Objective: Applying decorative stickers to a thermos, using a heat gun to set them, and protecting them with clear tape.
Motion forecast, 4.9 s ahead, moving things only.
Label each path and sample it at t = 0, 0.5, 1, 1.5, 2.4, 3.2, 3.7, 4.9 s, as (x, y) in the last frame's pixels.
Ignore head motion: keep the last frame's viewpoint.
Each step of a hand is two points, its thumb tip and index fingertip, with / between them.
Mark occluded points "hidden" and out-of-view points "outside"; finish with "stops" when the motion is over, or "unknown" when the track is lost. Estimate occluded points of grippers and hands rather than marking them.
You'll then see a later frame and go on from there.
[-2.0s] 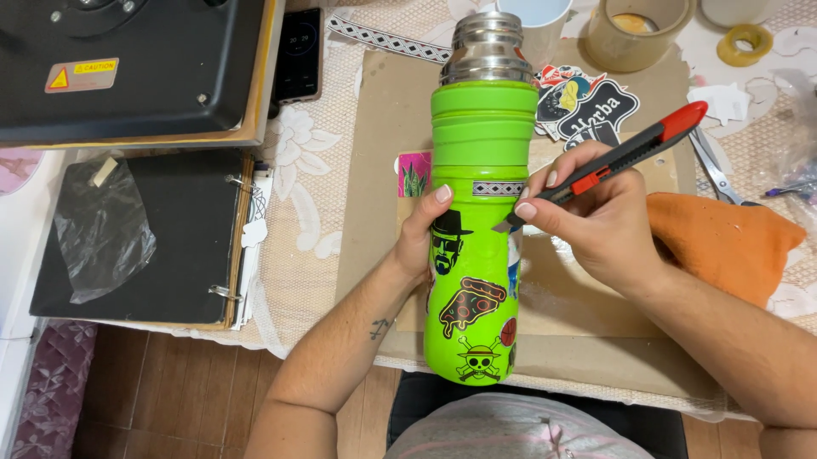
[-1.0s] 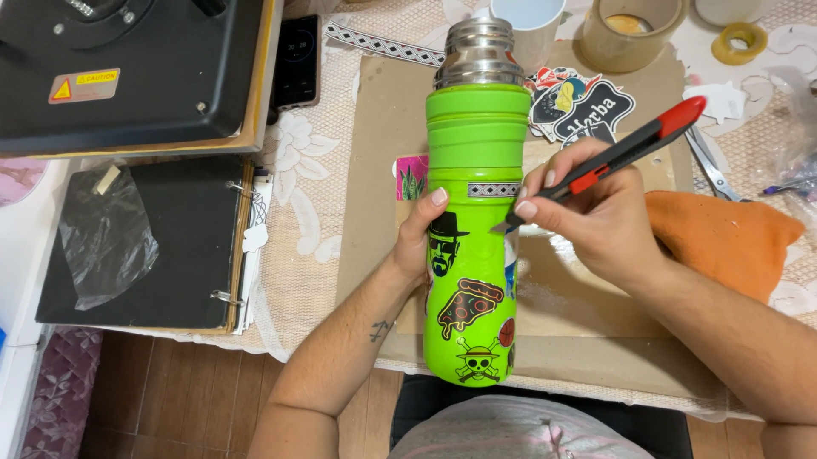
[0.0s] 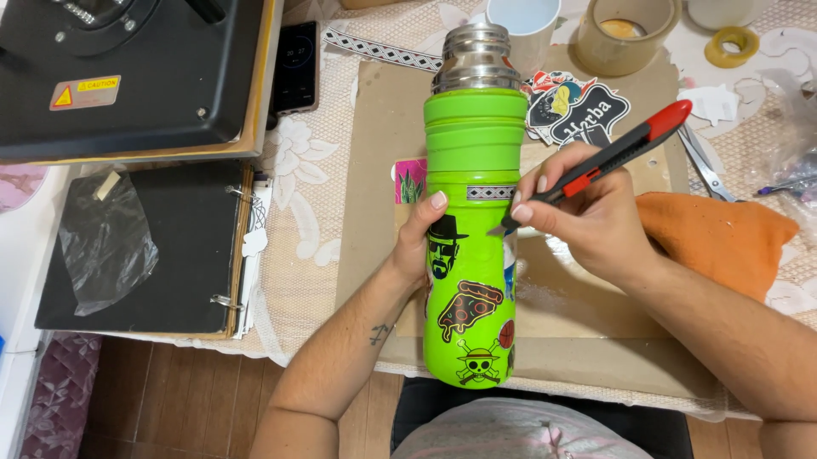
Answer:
left hand: (445, 197)/(489, 186) (445, 196)/(485, 183) (452, 196)/(482, 177) (456, 196)/(483, 171) (458, 193)/(483, 168) (461, 192)/(489, 165) (461, 193)/(490, 163) (466, 193)/(490, 171)
right hand: (518, 211)/(545, 189) (518, 211)/(544, 188) (512, 208)/(540, 188) (513, 204)/(545, 185) (509, 215)/(539, 198) (510, 219)/(538, 199) (521, 199)/(549, 182) (508, 221)/(533, 202)

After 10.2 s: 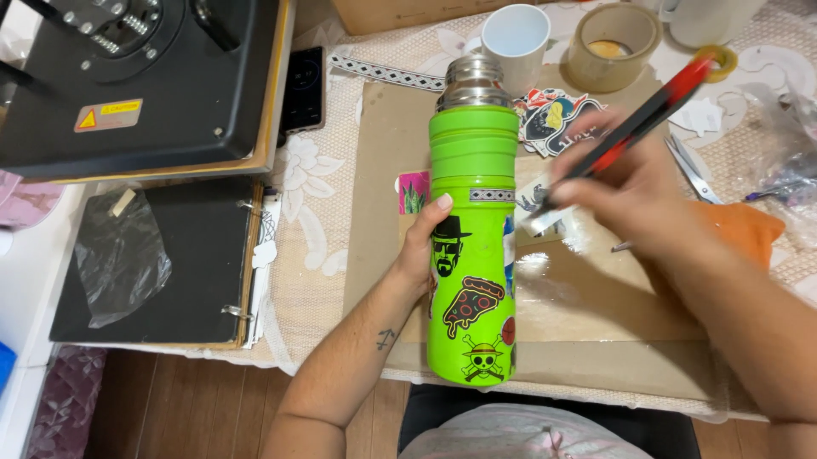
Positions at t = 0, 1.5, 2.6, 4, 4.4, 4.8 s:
green thermos with stickers: (472, 219) (440, 198) (305, 160) (299, 165) stops
red and black utility knife: (619, 140) (739, 148) stops
orange cloth: (738, 233) (629, 333) (701, 283) stops
left hand: (449, 200)/(487, 199) (423, 208)/(448, 168) (338, 229)/(339, 155) (562, 123)/(548, 63) (549, 108)/(533, 48) (524, 94)/(493, 52)
right hand: (553, 191)/(571, 136) (581, 283)/(550, 269) outside (537, 17)/(526, 12) outside (489, 47)/(467, 45)

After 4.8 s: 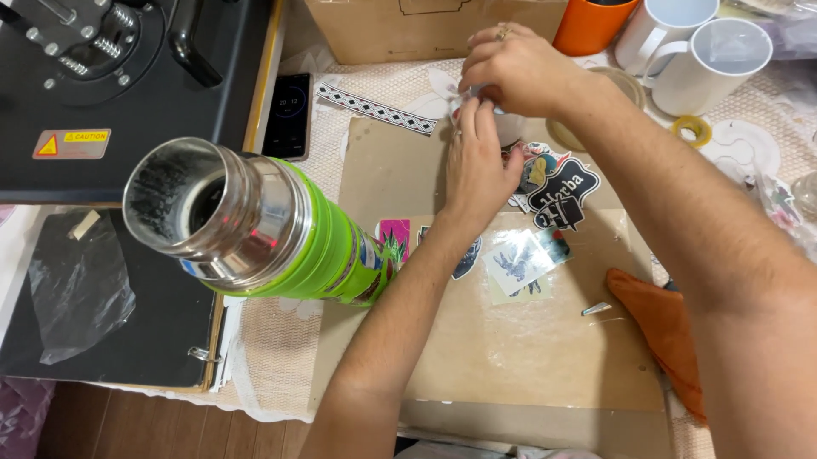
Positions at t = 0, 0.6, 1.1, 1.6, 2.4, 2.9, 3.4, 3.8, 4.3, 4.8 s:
wide roll of clear packing tape: (600, 108) (600, 109) (717, 276) (708, 322) (665, 315) (682, 327) (686, 325) (672, 317) (671, 310) (605, 345)
left hand: (518, 147)/(491, 104) (519, 213)/(528, 185) (562, 247)/(587, 202) (608, 329)/(644, 290) (599, 363)/(593, 317) (601, 327)/(603, 315) (617, 328)/(626, 301) (603, 293)/(599, 297) (607, 303)/(617, 276) (576, 300)/(569, 303)
right hand: (486, 94)/(464, 90) (588, 133)/(598, 132) (703, 322)/(681, 306) (685, 360)/(672, 349) (619, 362)/(629, 342) (621, 359)/(626, 347) (630, 353)/(638, 338) (610, 345)/(620, 329) (611, 338)/(622, 322) (551, 377)/(571, 355)

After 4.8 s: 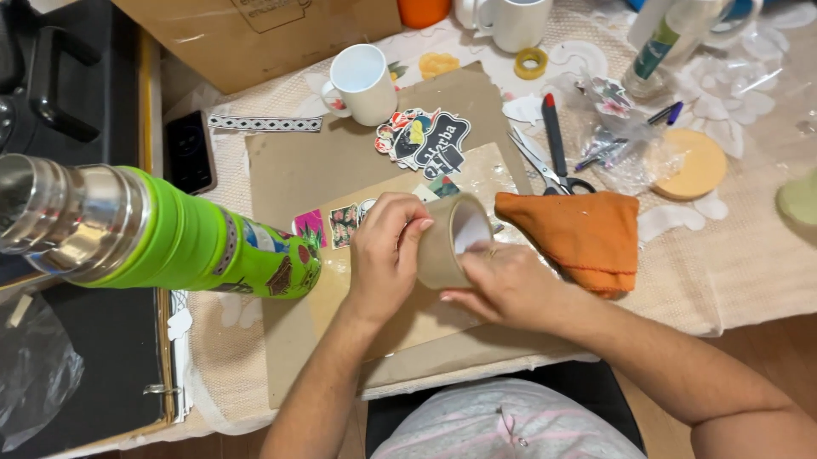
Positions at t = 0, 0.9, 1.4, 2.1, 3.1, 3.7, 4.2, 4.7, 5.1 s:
wide roll of clear packing tape: (453, 242) (450, 275) (445, 264) (446, 267) (441, 277) (442, 275) (443, 275) (443, 275) (449, 269)
black-handled scissors: (549, 175) (549, 175) (545, 184) (549, 192) (508, 249) (505, 245) (505, 241) (501, 240) (555, 233)
small cut strip of clear tape: hidden hidden hidden hidden hidden hidden (451, 101) (451, 129) (423, 120)
left hand: (429, 216)/(426, 221) (449, 225)/(438, 229) (444, 190)/(441, 201) (444, 197)/(442, 211) (433, 194)/(440, 208) (443, 191)/(440, 202) (457, 223)/(432, 122) (445, 228)/(440, 143) (449, 231)/(412, 136)
right hand: (447, 294)/(463, 272) (563, 175)/(548, 169) (570, 193)/(590, 180) (571, 200)/(581, 192) (555, 251)/(542, 207) (548, 250)/(537, 213) (550, 242)/(539, 201) (560, 213)/(543, 191) (590, 241)/(596, 181)

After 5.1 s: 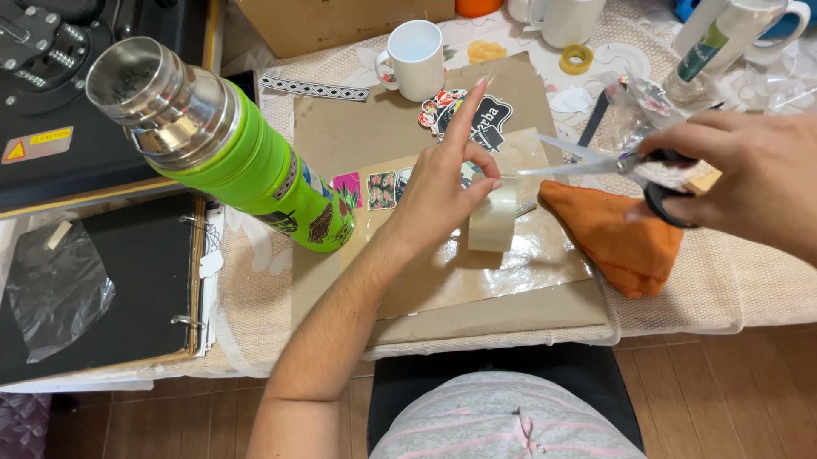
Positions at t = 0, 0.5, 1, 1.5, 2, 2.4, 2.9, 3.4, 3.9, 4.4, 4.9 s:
wide roll of clear packing tape: (493, 219) (491, 222) (491, 219) (490, 212) (490, 212) (490, 212) (490, 212) (490, 212) (492, 210) (491, 205) (483, 202)
black-handled scissors: (619, 164) (569, 191) (573, 185) (556, 182) (557, 181) (556, 179) (557, 180) (551, 172) (589, 169) (562, 176) (519, 202)
small cut strip of clear tape: (492, 70) (503, 70) (495, 62) (321, 53) hidden hidden hidden hidden (460, 70) (474, 66) (461, 65)
left hand: (496, 184)/(480, 83) (495, 178)/(488, 84) (495, 174)/(481, 75) (394, 58)/(318, 68) (395, 58)/(330, 77) (400, 58)/(337, 80) (434, 40)/outside (493, 190)/(470, 95) (491, 178)/(455, 84) (489, 175)/(466, 81) (491, 173)/(459, 80)
right hand: (629, 209)/(642, 152) (592, 226)/(584, 193) (587, 219)/(587, 186) (579, 198)/(574, 179) (587, 190)/(578, 179) (589, 184)/(577, 176) (596, 176)/(587, 180) (586, 171)/(574, 159) (613, 210)/(610, 164) (609, 182)/(569, 165) (475, 224)/(508, 205)

